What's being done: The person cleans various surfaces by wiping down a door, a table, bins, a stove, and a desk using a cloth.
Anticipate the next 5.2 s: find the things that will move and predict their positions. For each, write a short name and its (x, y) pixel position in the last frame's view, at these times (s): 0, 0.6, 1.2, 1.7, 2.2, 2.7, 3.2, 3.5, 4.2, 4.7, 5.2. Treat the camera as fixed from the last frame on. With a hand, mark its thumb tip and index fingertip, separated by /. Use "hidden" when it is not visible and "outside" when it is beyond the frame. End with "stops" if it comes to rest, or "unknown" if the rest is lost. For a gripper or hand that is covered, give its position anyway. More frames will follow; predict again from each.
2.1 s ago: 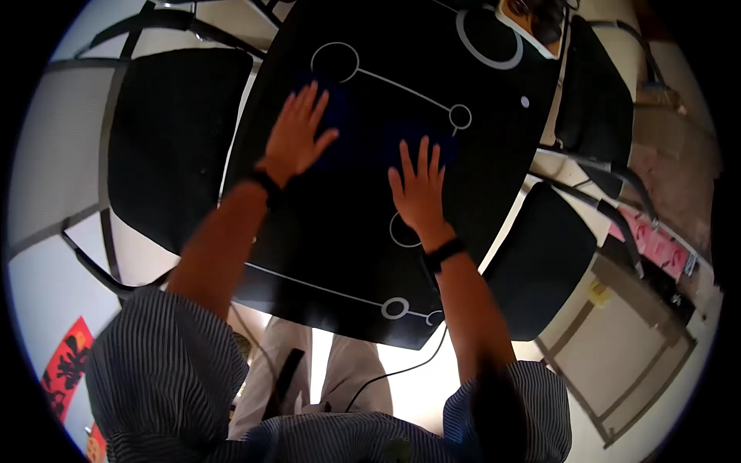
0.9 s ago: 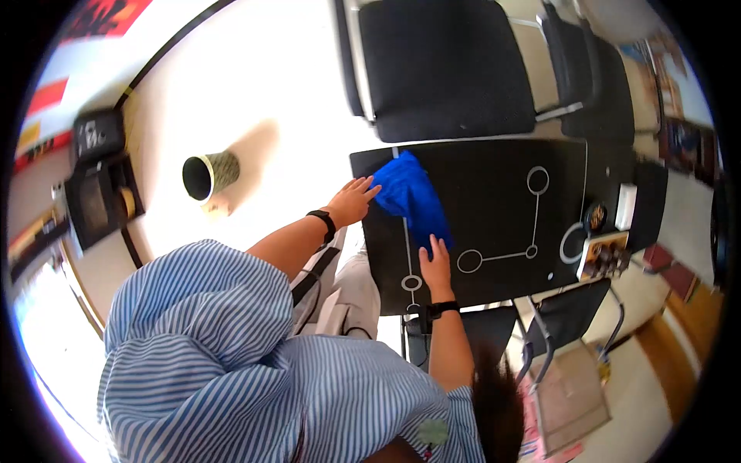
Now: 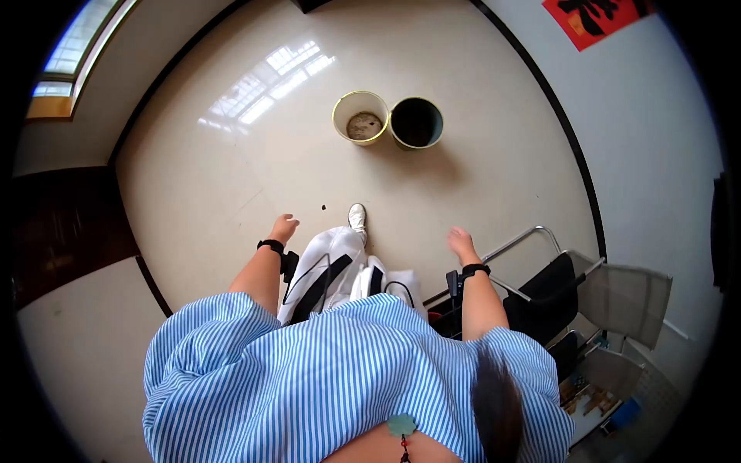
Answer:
white bin with gold rim: (361, 118) (361, 118) (362, 112) (364, 84) (421, 11) outside outside outside outside stops
dark green patterned bin: (416, 124) (416, 124) (419, 114) (440, 99) (479, 44) (508, 21) (506, 25) (501, 30) (503, 15) stops
left hand: (298, 224)/(293, 218) (319, 136)/(306, 129) (345, 114)/(342, 113) (341, 88)/(340, 92) (396, 8)/(394, 11) outside outside outside outside unknown
right hand: (445, 234)/(449, 229) (435, 153)/(435, 152) (426, 131)/(427, 133) (445, 118)/(447, 123) (485, 60)/(485, 62) (509, 31)/(509, 34) (502, 30)/(504, 34) (495, 34)/(496, 37) (517, 4)/(515, 7) unknown

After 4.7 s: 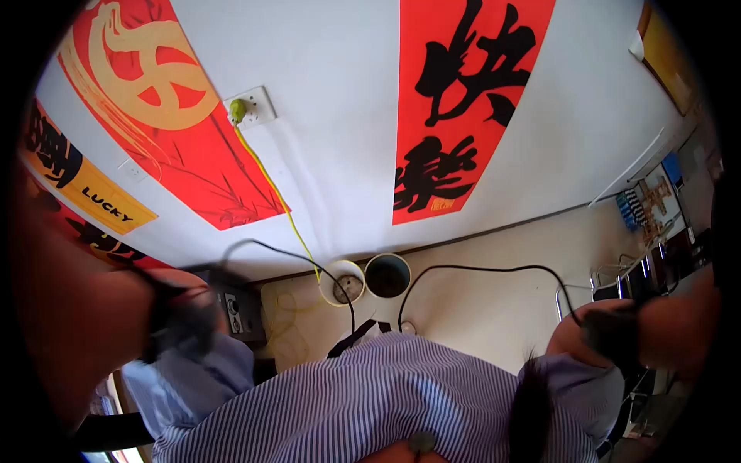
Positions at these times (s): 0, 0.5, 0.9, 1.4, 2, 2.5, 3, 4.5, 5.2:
blue cloth: (606, 373) (606, 373) (606, 373) (606, 373) (606, 373) (606, 373) (605, 378) (622, 359) (611, 378)

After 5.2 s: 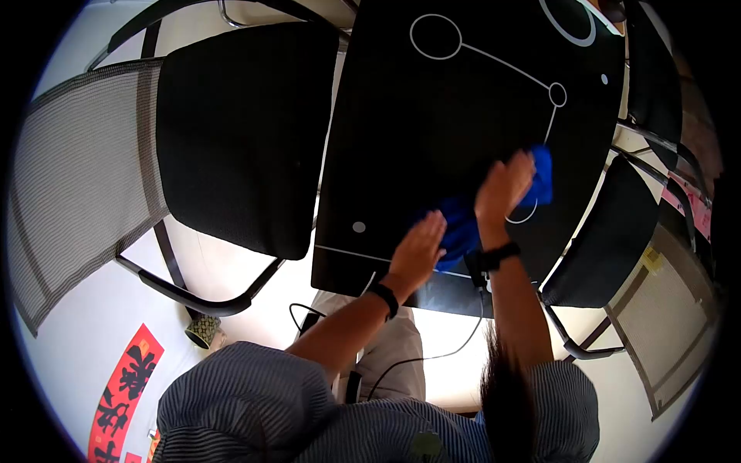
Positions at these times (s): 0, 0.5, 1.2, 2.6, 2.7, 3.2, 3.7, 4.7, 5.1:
blue cloth: (477, 214) (353, 171) (515, 232) (340, 212) (356, 204) (511, 242) (466, 303) (334, 253) (487, 280)
left hand: (444, 251)/(442, 220) (363, 252)/(340, 227) (498, 244)/(507, 219) (371, 287)/(365, 261) (383, 276)/(372, 249) (495, 252)/(507, 225) (447, 316)/(466, 301) (342, 293)/(327, 270) (463, 298)/(479, 275)
right hand: (496, 163)/(520, 152) (329, 182)/(329, 149) (542, 227)/(562, 220) (338, 230)/(322, 211) (351, 212)/(338, 192) (535, 239)/(554, 233) (497, 309)/(506, 318) (330, 273)/(327, 248) (513, 266)/(536, 263)

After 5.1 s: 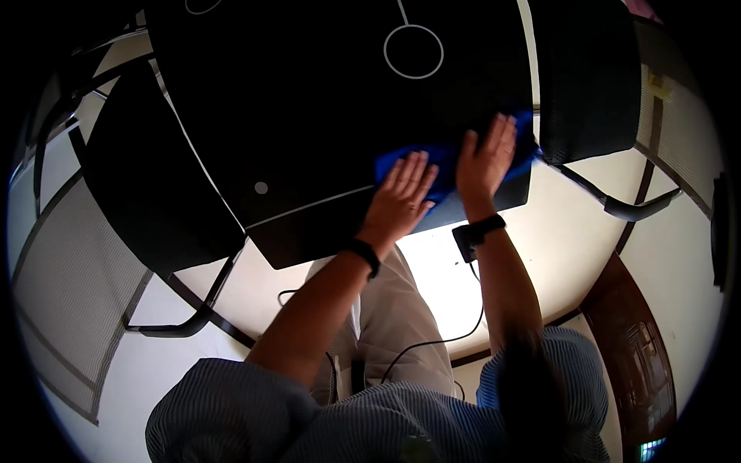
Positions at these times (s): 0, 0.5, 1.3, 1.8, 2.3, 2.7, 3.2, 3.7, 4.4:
blue cloth: (452, 166) (412, 222) (421, 206) (418, 286) outside outside outside (303, 457) (267, 462)
left hand: (433, 202)/(433, 164) (373, 251)/(383, 227) (376, 234)/(388, 209) (383, 307)/(398, 292) (276, 460)/(282, 462) outside outside (319, 456)/(311, 455) outside
right hand: (471, 131)/(501, 113) (420, 195)/(454, 186) (419, 195)/(448, 172) (436, 261)/(438, 259) outside outside outside (287, 458)/(287, 458) (260, 461)/(260, 460)

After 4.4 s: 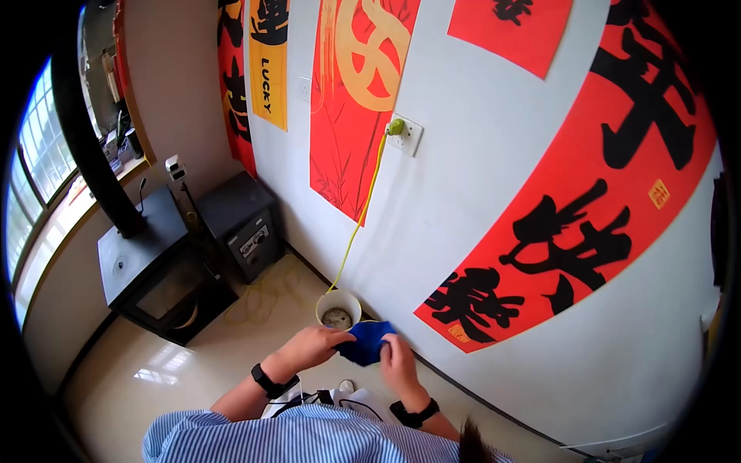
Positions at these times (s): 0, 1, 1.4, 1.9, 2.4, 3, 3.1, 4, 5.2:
blue cloth: (366, 343) (346, 275) (351, 268) (362, 255) (296, 242) (228, 254) (208, 249) (163, 240) (121, 265)
left hand: (332, 348)/(354, 337) (399, 136)/(398, 137) (399, 139)/(398, 137) (375, 248)/(382, 252) (327, 233)/(322, 237) (215, 241)/(210, 234) (192, 248)/(189, 236) (147, 262)/(150, 256) (117, 289)/(110, 283)
right hand: (386, 344)/(386, 338) (365, 261)/(368, 262) (375, 256)/(376, 257) (392, 226)/(396, 221) (334, 232)/(320, 233) (253, 224)/(256, 218) (229, 231)/(230, 224) (181, 208)/(178, 206) (115, 265)/(115, 255)

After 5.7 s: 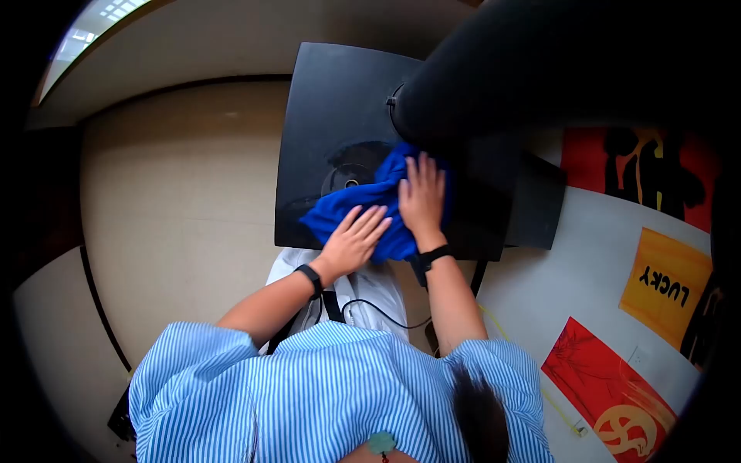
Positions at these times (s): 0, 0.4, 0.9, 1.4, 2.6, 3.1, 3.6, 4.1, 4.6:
blue cloth: (380, 211) (461, 207) (483, 179) (472, 182) (335, 81) (353, 137) (702, 270) (514, 332) (561, 257)
left hand: (377, 244)/(389, 219) (456, 239)/(465, 214) (470, 214)/(474, 188) (452, 217)/(463, 188) (338, 69)/(339, 49) (341, 131)/(351, 104) unknown
right hand: (405, 181)/(411, 158) (495, 180)/(512, 170) (470, 160)/(467, 142) (482, 150)/(490, 130) (344, 69)/(364, 50) (387, 171)/(396, 144) unknown

